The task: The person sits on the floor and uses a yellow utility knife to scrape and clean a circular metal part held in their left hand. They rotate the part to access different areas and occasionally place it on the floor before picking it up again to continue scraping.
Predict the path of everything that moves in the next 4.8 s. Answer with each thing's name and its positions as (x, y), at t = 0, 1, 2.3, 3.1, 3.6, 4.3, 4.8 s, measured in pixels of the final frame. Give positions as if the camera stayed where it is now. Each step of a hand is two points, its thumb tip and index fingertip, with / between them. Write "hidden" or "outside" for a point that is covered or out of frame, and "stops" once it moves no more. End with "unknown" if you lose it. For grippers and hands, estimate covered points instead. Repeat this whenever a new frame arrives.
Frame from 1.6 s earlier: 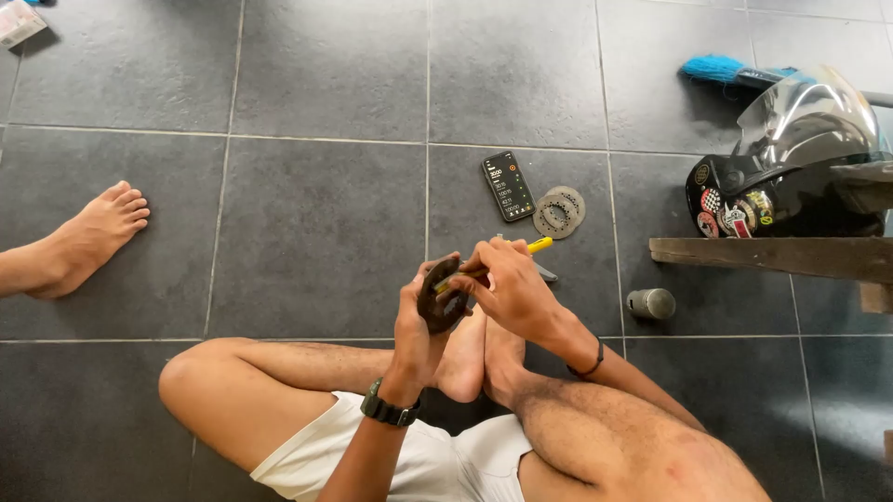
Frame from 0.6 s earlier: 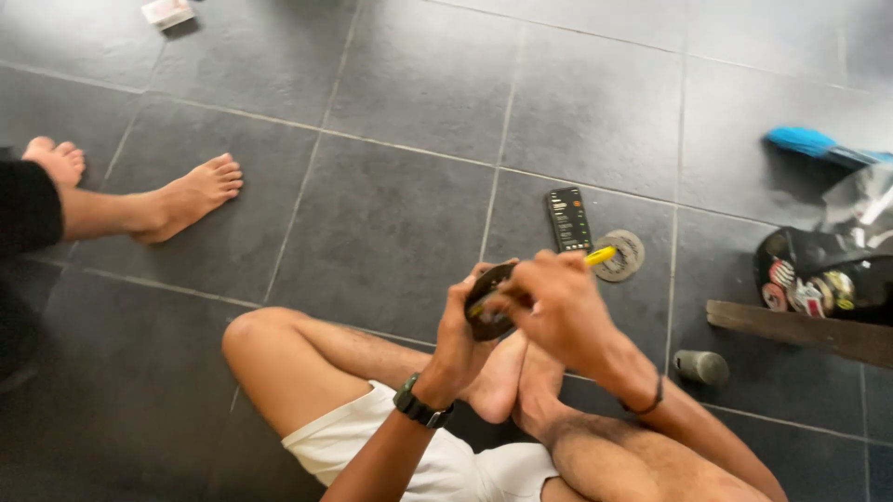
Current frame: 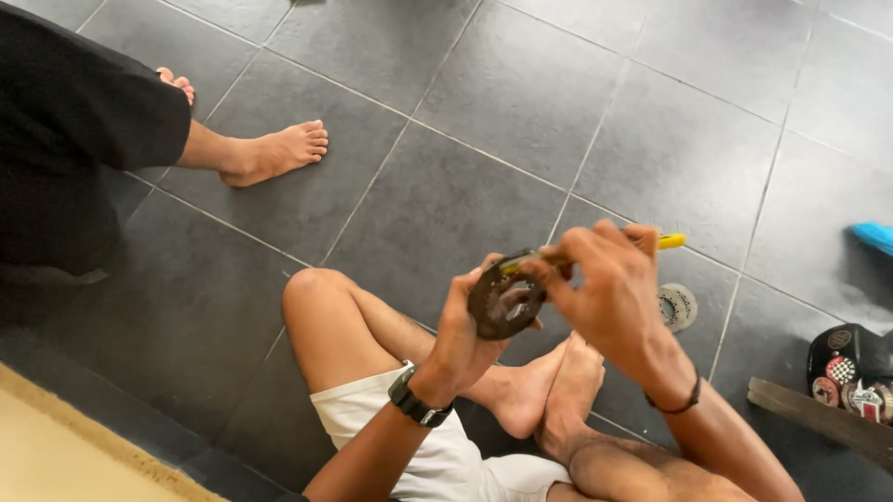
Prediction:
yellow-handled scraping tool: (586, 255) (562, 257) (625, 271) (675, 274) (667, 290) (677, 287) (676, 290)
thick round metal plate with toothed hole: (507, 294) (479, 297) (527, 304) (555, 313) (550, 322) stops
left hand: (481, 268)/(516, 268) (455, 270)/(498, 256) (501, 275)/(550, 269) (533, 284)/(570, 285) (527, 288)/(570, 292) (537, 282)/(574, 290) (532, 288)/(571, 288)
right hand: (522, 263)/(550, 263) (510, 264)/(514, 290) (536, 279)/(573, 301) (581, 277)/(625, 293) (573, 287)/(614, 306) (584, 281)/(626, 301) (587, 283)/(620, 312)

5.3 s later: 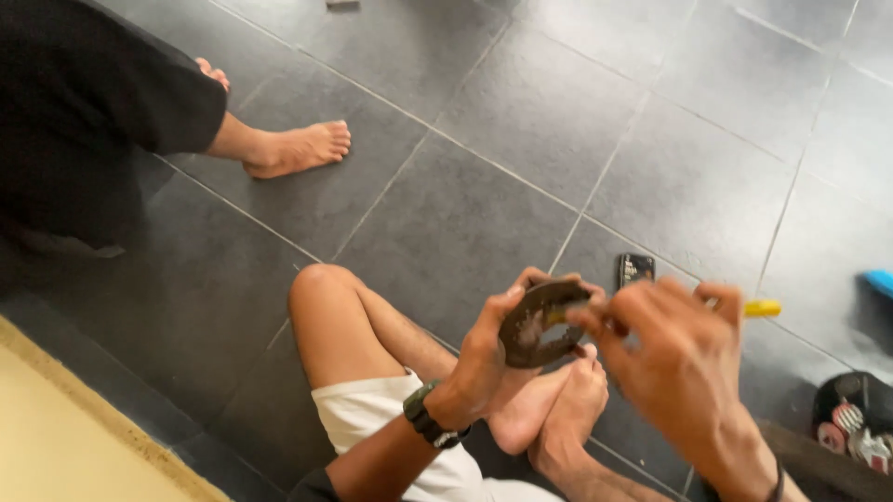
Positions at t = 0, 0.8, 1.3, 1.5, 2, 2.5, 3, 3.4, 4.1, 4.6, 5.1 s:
yellow-handled scraping tool: (659, 314) (668, 322) (672, 336) (687, 325) (666, 336) (612, 361) (611, 364) (610, 362) (595, 363) (585, 362) (598, 349)
thick round metal plate with toothed hole: (544, 323) (539, 310) (541, 310) (544, 305) (543, 304) (533, 321) (532, 328) (528, 328) (521, 325) (518, 328) (512, 327)
left hand: (523, 288)/(566, 288) (510, 274)/(566, 265) (504, 274)/(558, 264) (502, 271)/(557, 262) (506, 270)/(558, 261) (502, 287)/(548, 285) (502, 293)/(549, 289) (497, 295)/(544, 289) (491, 292)/(537, 283) (484, 296)/(531, 287) (481, 295)/(527, 285)
right hand: (572, 303)/(625, 340) (590, 314)/(626, 343) (618, 334)/(591, 342) (601, 307)/(645, 341) (587, 325)/(623, 355) (545, 354)/(578, 375) (550, 360)/(572, 366) (549, 363)/(572, 365) (536, 364)/(556, 367) (529, 364)/(555, 364) (540, 352)/(568, 352)

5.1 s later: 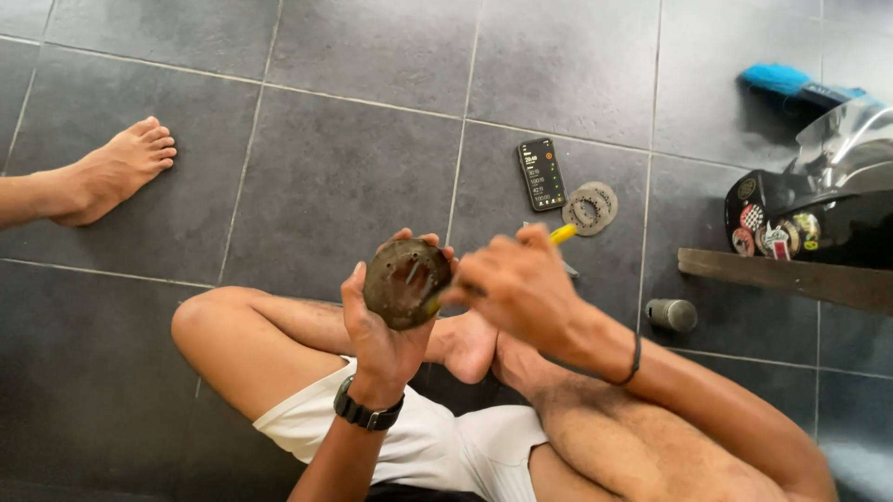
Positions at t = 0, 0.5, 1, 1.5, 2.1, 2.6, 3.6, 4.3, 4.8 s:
yellow-handled scraping tool: (500, 269) (497, 259) (494, 259) (496, 269) (480, 267) (438, 255) (493, 293) (495, 289) (483, 288)
thick round metal plate with toothed hole: (406, 283) (391, 285) (386, 285) (389, 275) (382, 276) (324, 294) (388, 275) stops
left hand: (359, 264)/(406, 233) (344, 267)/(389, 234) (337, 268)/(381, 234) (337, 258)/(384, 227) (328, 258)/(371, 225) (261, 285)/(303, 240) (327, 255)/(380, 223) stops
right hand: (446, 295)/(471, 284) (437, 281)/(468, 274) (434, 280)/(464, 273) (431, 289)/(462, 283) (424, 284)/(445, 281) (377, 286)/(409, 275) (417, 324)/(469, 318) (422, 317)/(469, 316) (413, 312)/(461, 311)

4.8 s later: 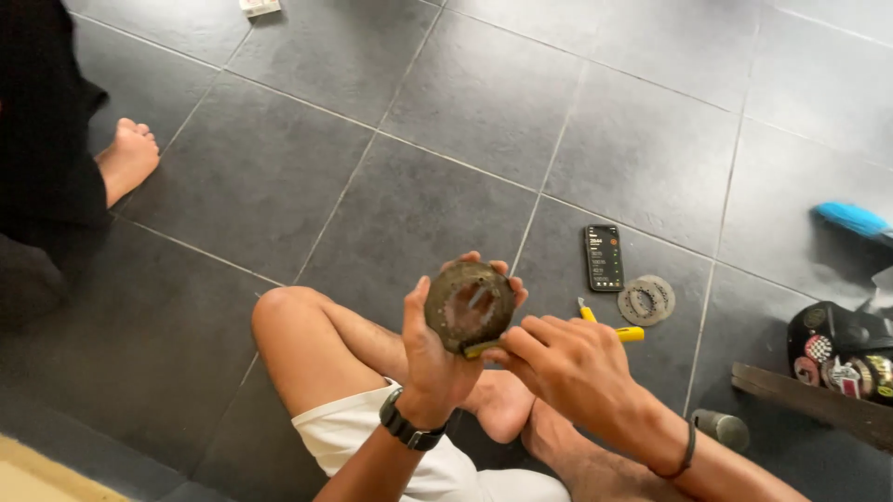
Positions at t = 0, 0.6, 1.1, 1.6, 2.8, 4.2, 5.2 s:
yellow-handled scraping tool: (554, 343) (568, 309) (683, 364) (722, 402) (657, 305) (646, 334) (653, 353)
thick round metal plate with toothed hole: (469, 307) (488, 315) (471, 326) (482, 326) (481, 324) (444, 312) (451, 307)
pair of thin toothed metal rings: (646, 301) (646, 301) (646, 301) (646, 301) (639, 302) (642, 316) (652, 342)
left hand: (426, 275)/(477, 262) (445, 286)/(496, 267) (450, 296)/(490, 293) (465, 297)/(498, 299) (459, 293)/(495, 289) (417, 285)/(454, 274) (421, 278)/(461, 267)
right hand: (486, 349)/(528, 360) (535, 318)/(557, 312) (668, 362)/(685, 361) (691, 398)/(732, 393) (633, 319)/(663, 303) (628, 337)/(645, 327) (632, 360)/(655, 363)

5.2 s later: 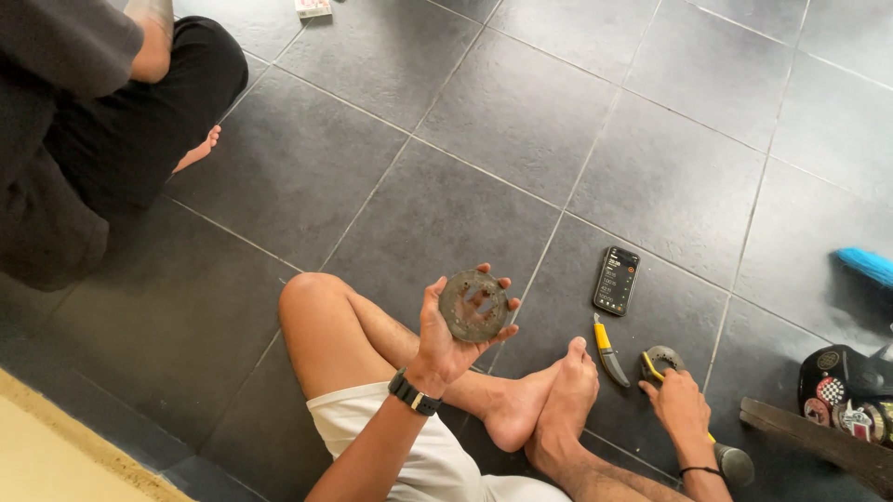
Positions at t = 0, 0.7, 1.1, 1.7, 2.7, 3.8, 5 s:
yellow-handled scraping tool: (661, 378) (693, 368) (571, 338) (619, 313) (599, 290) (498, 266) (652, 319)
thick round metal plate with toothed hole: (473, 307) (493, 311) (544, 298) hidden hidden hidden hidden
pair of thin toothed metal rings: (661, 367) (673, 343) (532, 312) (547, 326) (525, 333) (454, 323) (567, 353)
left hand: (448, 276)/(487, 269) (471, 282)/(505, 273) (503, 274)/(546, 256) (507, 297)/(565, 272) (498, 302)/(541, 313) (433, 287)/(488, 290) (537, 317)/(593, 313)
right hand: (639, 383)/(662, 388) (664, 349)/(673, 362) (539, 351)/(543, 323) (579, 302)/(607, 304) (536, 311)/(579, 300) (439, 314)/(484, 291) (561, 341)/(614, 342)

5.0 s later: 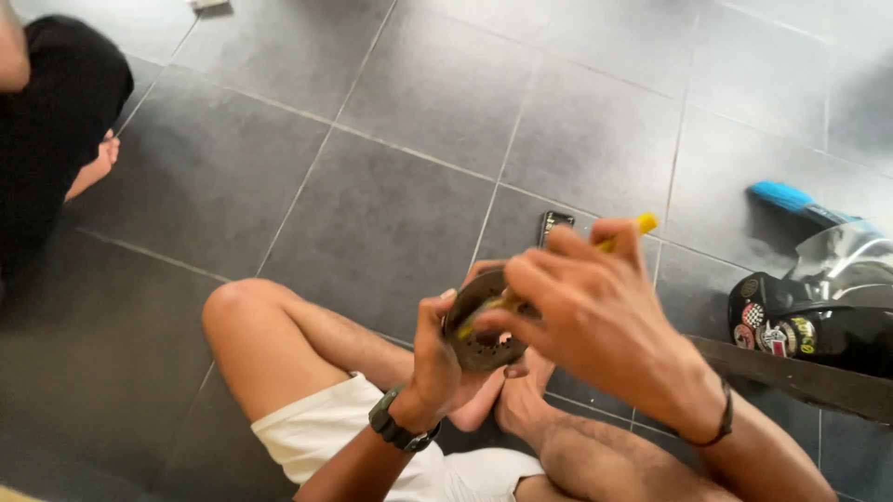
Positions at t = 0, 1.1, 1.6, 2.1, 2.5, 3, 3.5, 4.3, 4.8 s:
yellow-handled scraping tool: (557, 276) (648, 290) (688, 321) (727, 338) (684, 350) (695, 352) (663, 341) (599, 360) (597, 350)
pair of thin toothed metal rings: (484, 322) (541, 354) (558, 369) (584, 382) (571, 377) (577, 378) (550, 373) (503, 382) (487, 389)
left hand: (454, 291)/(509, 278) (514, 319)/(576, 309) (535, 334)/(606, 326) (562, 345)/(633, 341) (555, 338)/(616, 343) (559, 338)/(622, 344) (537, 337)/(587, 331) (494, 345)/(557, 330) (458, 360)/(532, 325)
right hand: (475, 311)/(525, 304) (547, 330)/(600, 315) (571, 342)/(617, 353) (601, 368)/(661, 354) (558, 380)/(601, 350) (565, 370)/(615, 365) (567, 346)/(569, 372) (497, 396)/(543, 394) (478, 398)/(544, 383)

